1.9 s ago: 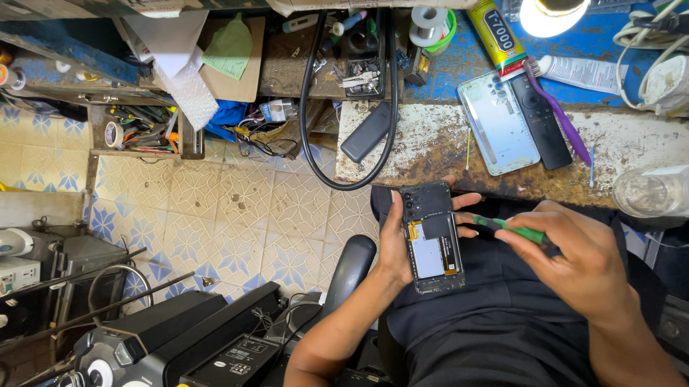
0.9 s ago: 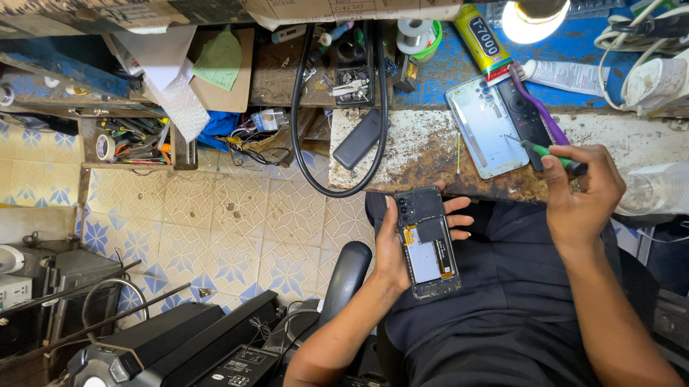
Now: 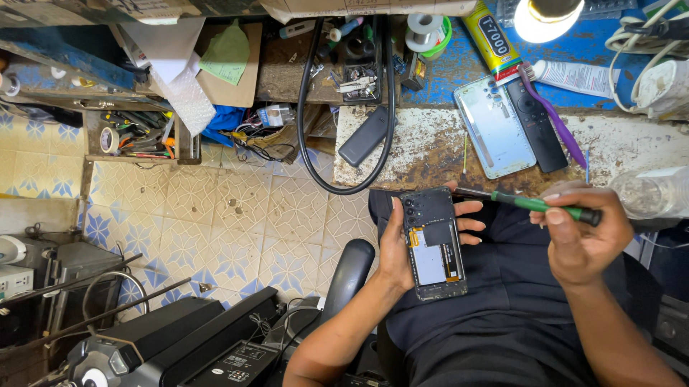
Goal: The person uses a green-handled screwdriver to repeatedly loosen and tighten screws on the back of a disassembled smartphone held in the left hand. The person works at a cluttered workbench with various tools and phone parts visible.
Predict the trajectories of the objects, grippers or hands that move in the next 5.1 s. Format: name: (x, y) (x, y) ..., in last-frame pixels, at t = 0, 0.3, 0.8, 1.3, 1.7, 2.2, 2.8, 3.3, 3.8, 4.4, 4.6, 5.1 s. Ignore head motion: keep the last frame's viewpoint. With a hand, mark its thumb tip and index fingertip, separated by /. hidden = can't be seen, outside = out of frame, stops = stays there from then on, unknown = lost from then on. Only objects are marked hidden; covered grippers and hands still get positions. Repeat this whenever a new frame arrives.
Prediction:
right hand: (554, 207)/(558, 201) (542, 214)/(546, 208) (540, 216)/(542, 209) (536, 216)/(539, 209) (538, 217)/(537, 211) (535, 218)/(537, 214) (537, 220)/(537, 217) (536, 219)/(535, 218) (537, 218)/(535, 217) (540, 214)/(542, 209) (544, 212)/(542, 206) (542, 199)/(543, 199)

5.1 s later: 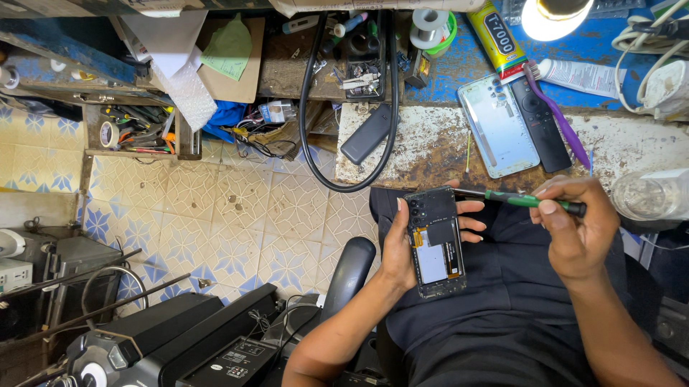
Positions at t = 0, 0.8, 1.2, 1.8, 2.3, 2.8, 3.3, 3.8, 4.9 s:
green-handled screwdriver: (518, 200) (521, 207) (518, 206) (517, 206) (518, 206) (517, 207) (519, 219) (512, 212) (514, 216)
left hand: (400, 201)/(458, 183) (399, 200)/(456, 181) (400, 202)/(457, 183) (399, 202)/(457, 183) (399, 201)/(456, 182) (400, 203)/(455, 181) (413, 221)/(454, 183) (407, 215)/(449, 181) (416, 220)/(451, 181)
right hand: (547, 199)/(547, 199) (549, 209)/(548, 207) (546, 208)/(546, 205) (543, 207)/(543, 205) (545, 209)/(544, 205) (542, 213)/(542, 208) (545, 232)/(545, 222) (538, 229)/(536, 216) (528, 232)/(528, 215)

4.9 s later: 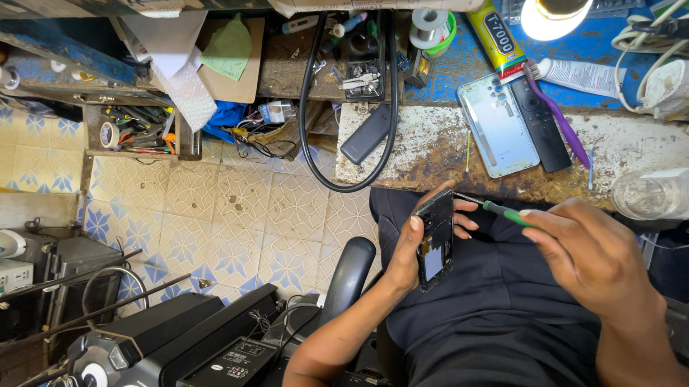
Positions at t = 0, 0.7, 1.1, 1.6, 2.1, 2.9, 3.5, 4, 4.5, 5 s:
green-handled screwdriver: (515, 216) (514, 215) (514, 213) (516, 212) (517, 208) (515, 208) (519, 209) (517, 209) (507, 210) (585, 174)
left hand: (417, 220)/(452, 182) (418, 220)/(450, 181) (416, 218)/(449, 181) (416, 216)/(450, 182) (416, 214)/(451, 180) (416, 215)/(450, 181) (418, 213)/(454, 182) (417, 214)/(452, 182) (407, 208)/(469, 204) (394, 196)/(456, 182)
right hand: (529, 232)/(529, 216) (525, 228)/(532, 214) (524, 226)/(534, 214) (519, 226)/(534, 210) (522, 216)/(539, 211) (522, 220)/(534, 201) (526, 211)/(542, 214) (519, 223)/(529, 203) (509, 224)/(515, 201) (586, 174)/(593, 174)

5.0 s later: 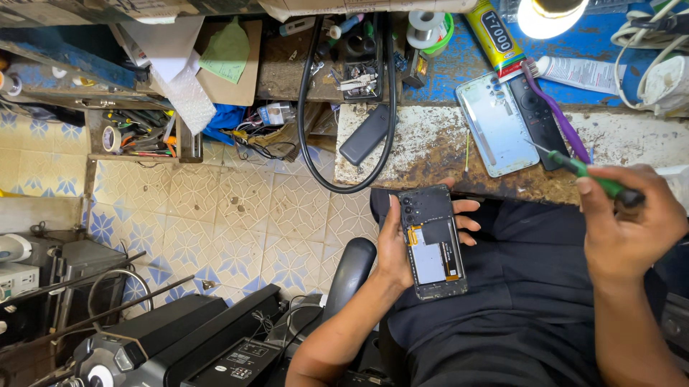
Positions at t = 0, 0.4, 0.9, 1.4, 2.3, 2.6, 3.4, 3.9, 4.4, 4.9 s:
green-handled screwdriver: (585, 172) (581, 159) (570, 159) (567, 159) (567, 160) (567, 160) (569, 151) (579, 154) (586, 187) (516, 212)
right hand: (586, 172)/(593, 172) (588, 161)/(592, 156) (579, 161)/(583, 156) (576, 161)/(578, 154) (574, 162)/(578, 155) (575, 161)/(577, 155) (576, 155)/(575, 148) (593, 157)/(591, 153) (628, 200)/(619, 188) (537, 215)/(542, 209)

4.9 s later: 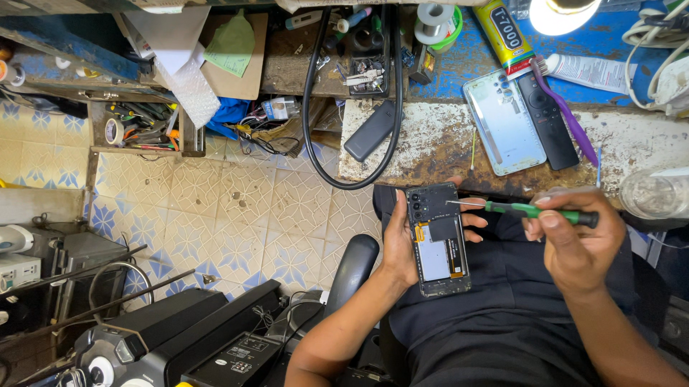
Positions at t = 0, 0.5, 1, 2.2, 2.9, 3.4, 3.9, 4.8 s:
green-handled screwdriver: (522, 211) (479, 222) (473, 224) (514, 198) (514, 197) (516, 198) stops
right hand: (544, 214)/(549, 208) (497, 224)/(495, 219) (488, 229)/(485, 223) (532, 204)/(534, 200) (531, 202)/(533, 198) (533, 201)/(535, 199) (532, 204)/(532, 203) (530, 205)/(530, 204)

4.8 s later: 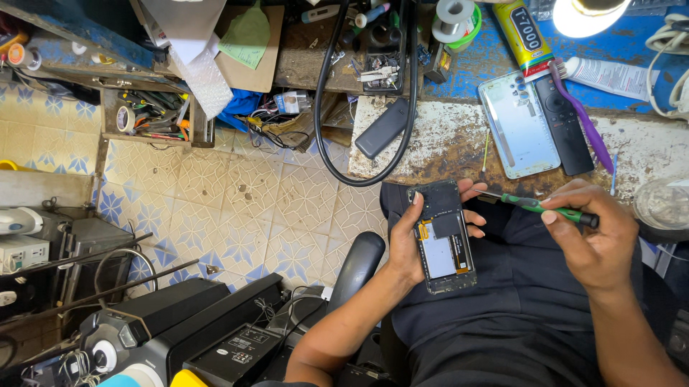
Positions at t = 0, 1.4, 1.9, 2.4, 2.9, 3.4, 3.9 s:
green-handled screwdriver: (532, 205) (502, 234) (493, 236) (489, 238) (490, 238) (490, 233) (496, 235)
left hand: (419, 195)/(470, 181) (406, 188)/(466, 178) (410, 189)/(467, 180) (413, 189)/(468, 182) (415, 189)/(465, 181) (416, 192)/(458, 179) (420, 195)/(458, 178)
right hand: (547, 208)/(547, 207) (521, 245)/(518, 239) (509, 246)/(505, 239) (504, 247)/(501, 240) (504, 249)/(501, 239) (500, 246)/(512, 230) (501, 247)/(518, 234)

